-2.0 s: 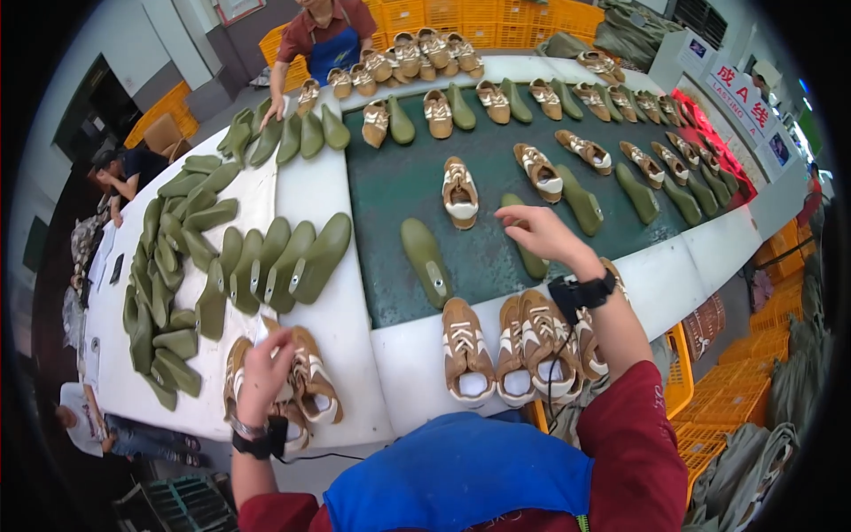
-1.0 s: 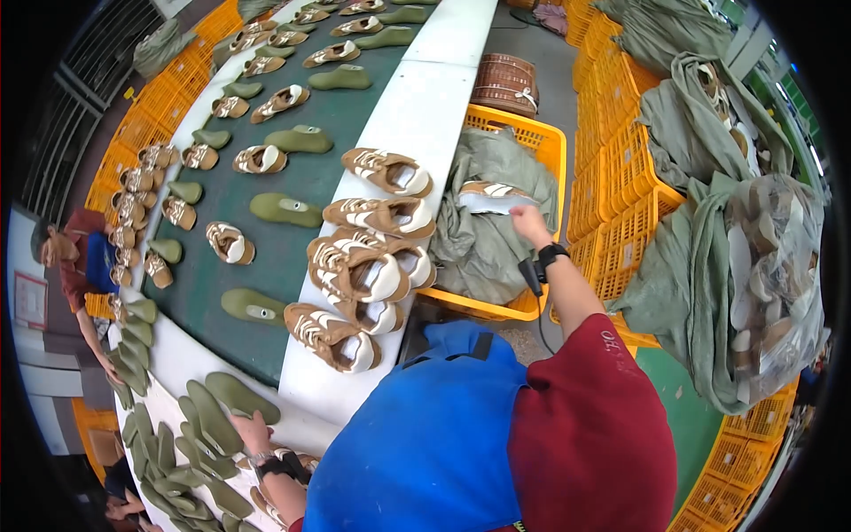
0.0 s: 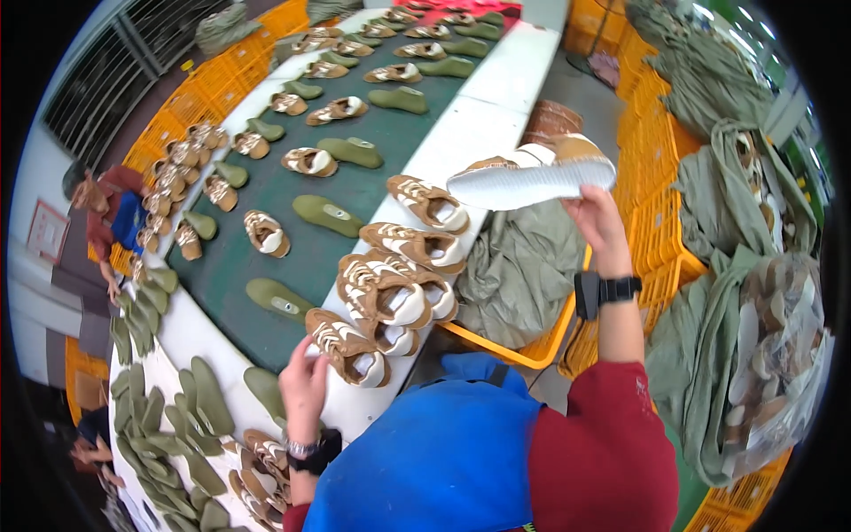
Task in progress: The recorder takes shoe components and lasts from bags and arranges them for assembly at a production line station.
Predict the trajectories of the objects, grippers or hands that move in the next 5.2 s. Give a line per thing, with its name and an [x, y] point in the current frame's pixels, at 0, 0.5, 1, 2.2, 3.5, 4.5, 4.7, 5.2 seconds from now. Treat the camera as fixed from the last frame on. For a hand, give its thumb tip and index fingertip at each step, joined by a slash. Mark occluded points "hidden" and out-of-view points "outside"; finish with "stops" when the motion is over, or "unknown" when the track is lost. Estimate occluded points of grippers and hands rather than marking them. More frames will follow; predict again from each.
brown and white sneaker: [532, 176] [312, 312] [285, 349] [225, 294] stops
green shoe last: [266, 392] [266, 392] [266, 392] [274, 391] [252, 345] [258, 335] stops
left hand: [323, 358]/[312, 338] [321, 370]/[266, 319] [281, 373]/[260, 356] [299, 412]/[280, 399] [298, 377]/[279, 367] [284, 484]/[270, 487] [273, 486]/[262, 486] [252, 505]/[234, 501]
right hand: [583, 187]/[576, 174] [365, 367]/[332, 347] [295, 371]/[270, 354] [224, 285]/[210, 281] [432, 327]/[421, 317] [277, 430]/[272, 411] [259, 431]/[263, 404] [274, 425]/[275, 409]

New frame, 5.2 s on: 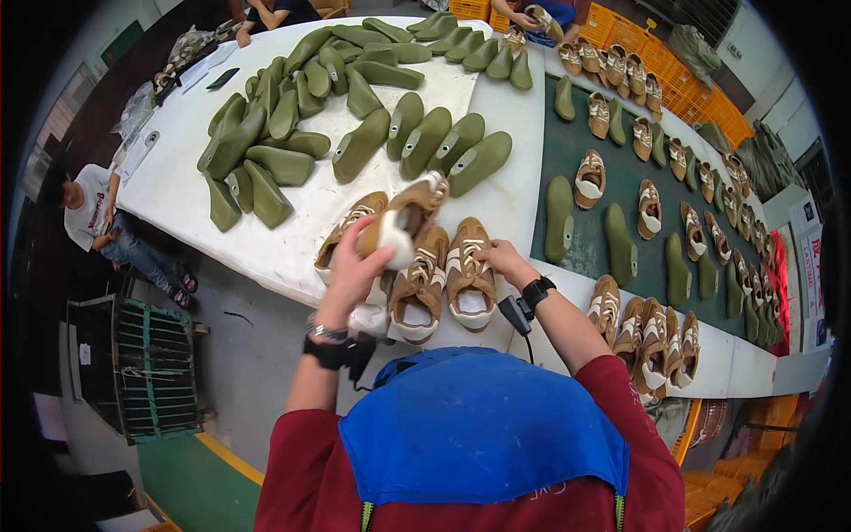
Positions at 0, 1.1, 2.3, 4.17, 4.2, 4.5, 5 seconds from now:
brown and white sneaker: [604, 311] [604, 311] [604, 311] [622, 285] [627, 286] [614, 289] [572, 292]
bunch of brown sneakers: [412, 259] [451, 203] [475, 111] stops
group of three green shoe lasts: [453, 149] [453, 149] [449, 142] [457, 211] stops
left hand: [392, 256]/[374, 222] [433, 180]/[441, 176] [431, 166]/[413, 159] [587, 305]/[610, 256] [590, 307]/[614, 258] [581, 298]/[590, 258] [549, 332]/[552, 309]
right hand: [474, 253]/[481, 246] [473, 193]/[469, 184] [444, 165]/[458, 154] [629, 351]/[644, 325] [628, 340]/[645, 314] [614, 307]/[626, 287] [577, 307]/[580, 287]

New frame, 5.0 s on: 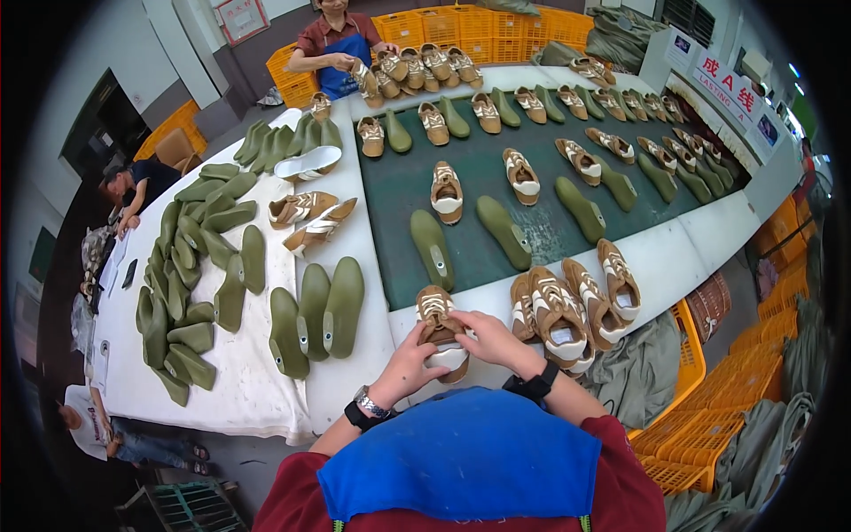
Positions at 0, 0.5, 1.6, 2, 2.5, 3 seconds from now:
brown and white sneaker: [441, 330] [388, 227] [396, 205] stops
bunch of brown sneakers: [574, 306] [574, 306] [574, 306] [577, 311] [472, 341] [471, 363]
left hand: [446, 374]/[440, 351] [399, 258]/[391, 238] [344, 323]/[324, 302] [521, 336]/[508, 297] [394, 350]/[384, 316] [482, 426]/[504, 403]
right hand: [463, 336]/[456, 316] [532, 354]/[529, 340] [599, 348]/[596, 338] [604, 303]/[609, 286] [490, 338]/[504, 313] [537, 509]/[537, 510]

